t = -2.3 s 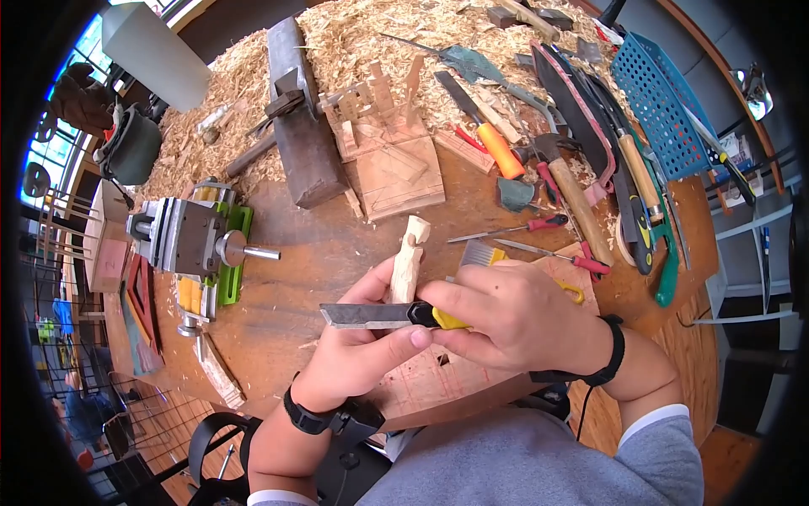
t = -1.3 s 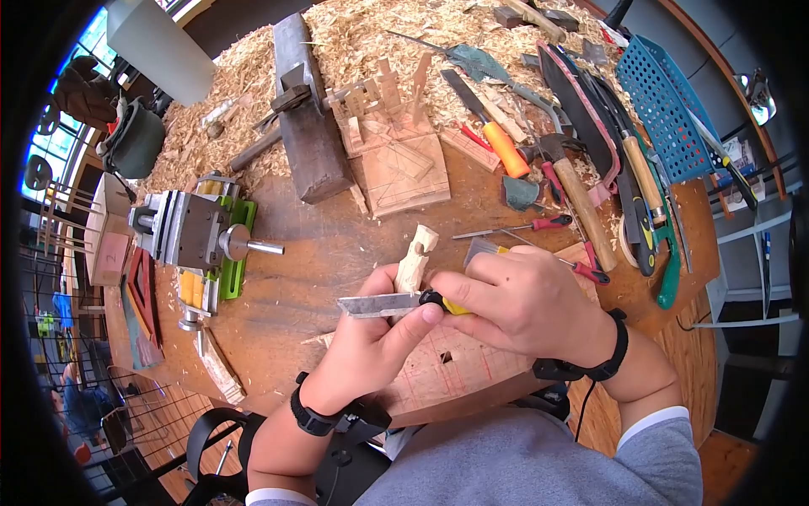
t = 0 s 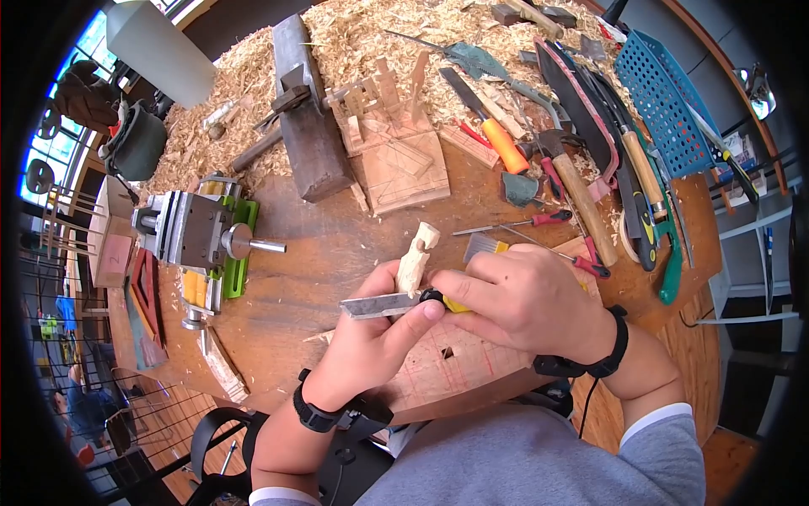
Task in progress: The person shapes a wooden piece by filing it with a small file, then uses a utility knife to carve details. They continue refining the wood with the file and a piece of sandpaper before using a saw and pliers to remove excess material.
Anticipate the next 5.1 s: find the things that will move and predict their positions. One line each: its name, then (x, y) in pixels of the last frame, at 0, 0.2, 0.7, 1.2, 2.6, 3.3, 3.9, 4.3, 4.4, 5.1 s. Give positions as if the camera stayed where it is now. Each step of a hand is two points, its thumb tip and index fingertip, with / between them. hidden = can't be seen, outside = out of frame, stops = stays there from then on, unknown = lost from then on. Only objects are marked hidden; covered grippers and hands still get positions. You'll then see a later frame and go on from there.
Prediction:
left hand: (439, 308)/(429, 272) (437, 303)/(427, 277) (433, 306)/(421, 253) (432, 307)/(425, 274) (424, 309)/(428, 271) (435, 311)/(436, 277) (434, 318)/(424, 257) (429, 303)/(427, 275) (428, 301)/(424, 275) (432, 322)/(431, 260)
right hand: (455, 319)/(441, 282) (456, 317)/(442, 280) (454, 320)/(439, 278) (457, 321)/(442, 280) (458, 312)/(445, 268) (456, 313)/(446, 265) (461, 325)/(444, 283) (459, 313)/(444, 270) (457, 308)/(446, 263) (454, 332)/(437, 289)

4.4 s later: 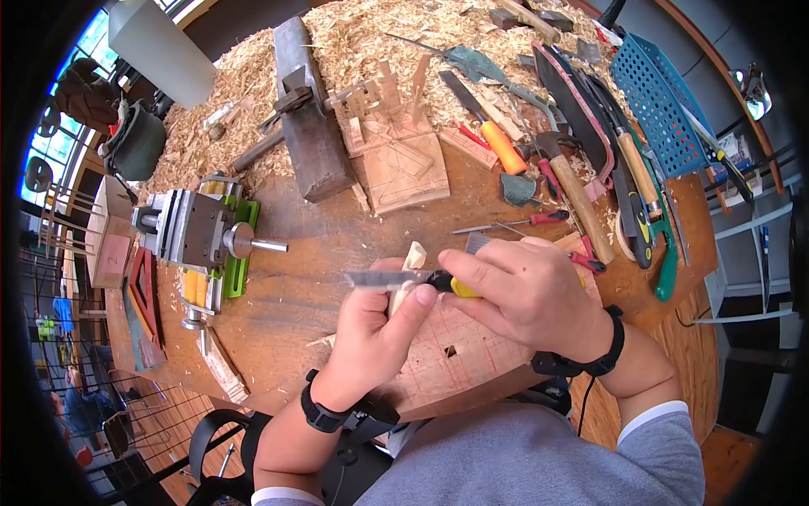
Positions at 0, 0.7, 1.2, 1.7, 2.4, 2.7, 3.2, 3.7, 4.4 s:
yellow and black utility knife: (460, 285) (455, 309) (464, 284) (459, 303) (462, 287) (457, 298) (456, 294) (456, 288) (458, 294)
left hand: (429, 298)/(425, 273) (435, 318)/(433, 258) (429, 310)/(439, 275) (430, 313)/(435, 264) (427, 303)/(429, 283) (431, 301)/(432, 261) (431, 302)/(432, 262) (429, 291)/(435, 286) (429, 300)/(424, 253)
right hand: (459, 304)/(447, 260) (455, 328)/(439, 286) (457, 307)/(448, 258) (460, 324)/(446, 282) (459, 311)/(451, 264) (456, 319)/(444, 271) (456, 315)/(443, 267) (458, 307)/(449, 263) (455, 317)/(444, 268)

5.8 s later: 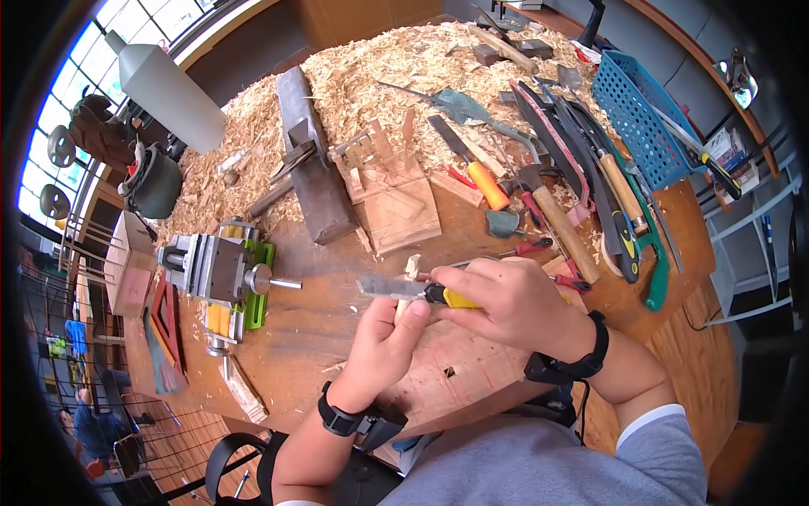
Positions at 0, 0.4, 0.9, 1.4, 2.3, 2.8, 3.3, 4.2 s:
carved light wooden piece: (406, 296) (409, 306) (411, 311) (410, 311) (386, 313) stops
yellow and black utility knife: (454, 297) (453, 310) (455, 311) (455, 311) (459, 320) (460, 321) (481, 304) (479, 285)
left hand: (420, 298)/(426, 287) (422, 316)/(421, 292) (427, 321)/(427, 309) (426, 328)/(436, 307) (397, 323)/(394, 293) (413, 336)/(399, 297) (387, 313)/(400, 285) (378, 326)/(392, 270)
right hand: (451, 317)/(440, 274) (453, 329)/(438, 289) (454, 332)/(442, 291) (454, 333)/(442, 290) (452, 339)/(431, 297) (452, 341)/(431, 299) (474, 313)/(453, 284) (477, 297)/(456, 272)

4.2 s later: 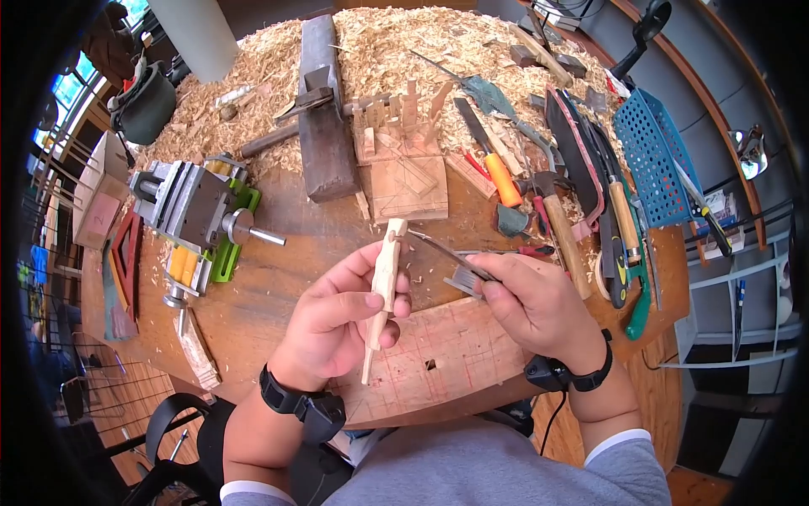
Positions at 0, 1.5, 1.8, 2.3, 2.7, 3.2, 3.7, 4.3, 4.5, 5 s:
carved light wooden piece: (383, 293) (398, 297) (409, 286) (408, 289) (411, 294) (406, 229) (386, 254) stops
yellow and black utility knife: (493, 278) (489, 287) (454, 312) (449, 324) (509, 246) (504, 264) (462, 293) (449, 304) stops
left hand: (377, 303)/(401, 243) (393, 297)/(415, 263) (399, 309)/(417, 254) (422, 350)/(412, 249) (405, 324)/(416, 252) (340, 245)/(324, 208) (360, 252)/(372, 244) (386, 281)/(382, 267) stops
right hand: (487, 290)/(472, 259) (466, 305)/(465, 269) (431, 330)/(451, 312) (425, 341)/(439, 315) (461, 285)/(479, 251) (475, 246)/(475, 251) (418, 311)/(435, 303) (407, 325)/(427, 316) (407, 327)/(426, 316) (405, 332)/(424, 318)

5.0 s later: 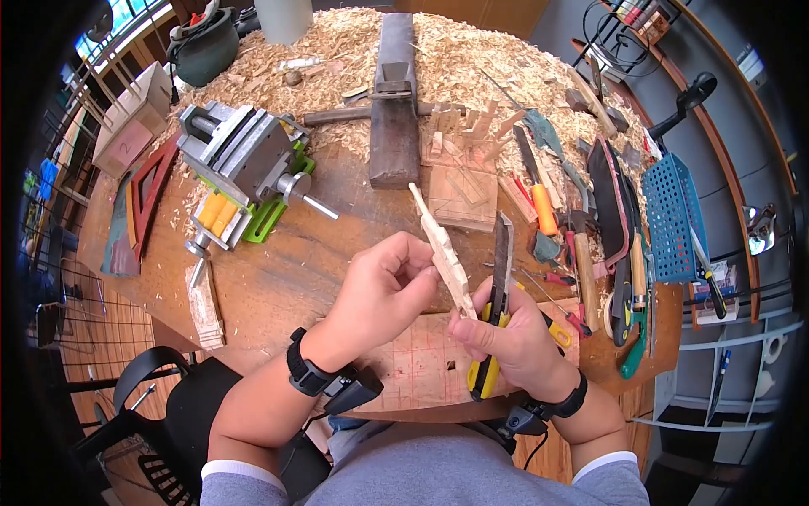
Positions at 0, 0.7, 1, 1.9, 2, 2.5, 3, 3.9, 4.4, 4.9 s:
carved light wooden piece: (446, 256) (428, 274) (427, 271) (431, 263) (431, 261) (462, 305) (472, 305) (446, 280) (454, 286) (455, 293)
yellow and black utility knife: (496, 307) (481, 322) (482, 322) (501, 310) (504, 307) (547, 282) (543, 288) (517, 297) (505, 300) (495, 303)
left hand: (432, 271)/(434, 263) (393, 225)/(426, 254) (392, 223)/(423, 253) (398, 229)/(421, 238) (398, 233)/(419, 237) (428, 276)/(461, 279) (448, 312)/(464, 294) (447, 279)/(456, 276) (452, 292)/(458, 288) (459, 303)/(465, 301)
right hand: (456, 325)/(470, 316) (433, 354)/(455, 338) (436, 348)/(455, 334) (496, 291)/(480, 305) (498, 284)/(482, 298) (530, 260)/(511, 279) (537, 255)/(510, 295) (500, 302)/(502, 294) (483, 301)/(491, 293) (474, 308)/(487, 306)

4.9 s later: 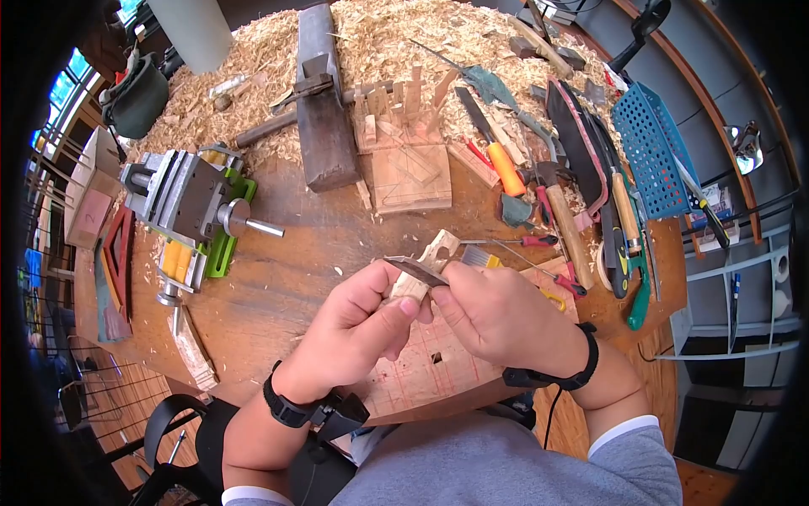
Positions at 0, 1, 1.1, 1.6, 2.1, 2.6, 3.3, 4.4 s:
carved light wooden piece: (410, 288) (408, 284) (408, 287) (400, 293) (400, 287) (406, 286) (405, 283) (388, 270)
yellow and black utility knife: (459, 290) (470, 293) (469, 296) (458, 301) (455, 296) (482, 282) (459, 306) (523, 205)
left hand: (415, 300)/(424, 294) (411, 305)/(417, 283) (421, 313)/(419, 288) (428, 316)/(414, 295) (423, 310)/(418, 291) (396, 286)/(421, 266) (414, 318)/(410, 256) (404, 279)/(402, 249)
right hand: (436, 300)/(452, 294) (441, 301)/(453, 293) (440, 301)/(450, 293) (432, 305)/(443, 292) (432, 296)/(443, 282) (456, 292)/(461, 277) (428, 324)/(447, 292) (482, 239)/(509, 198)

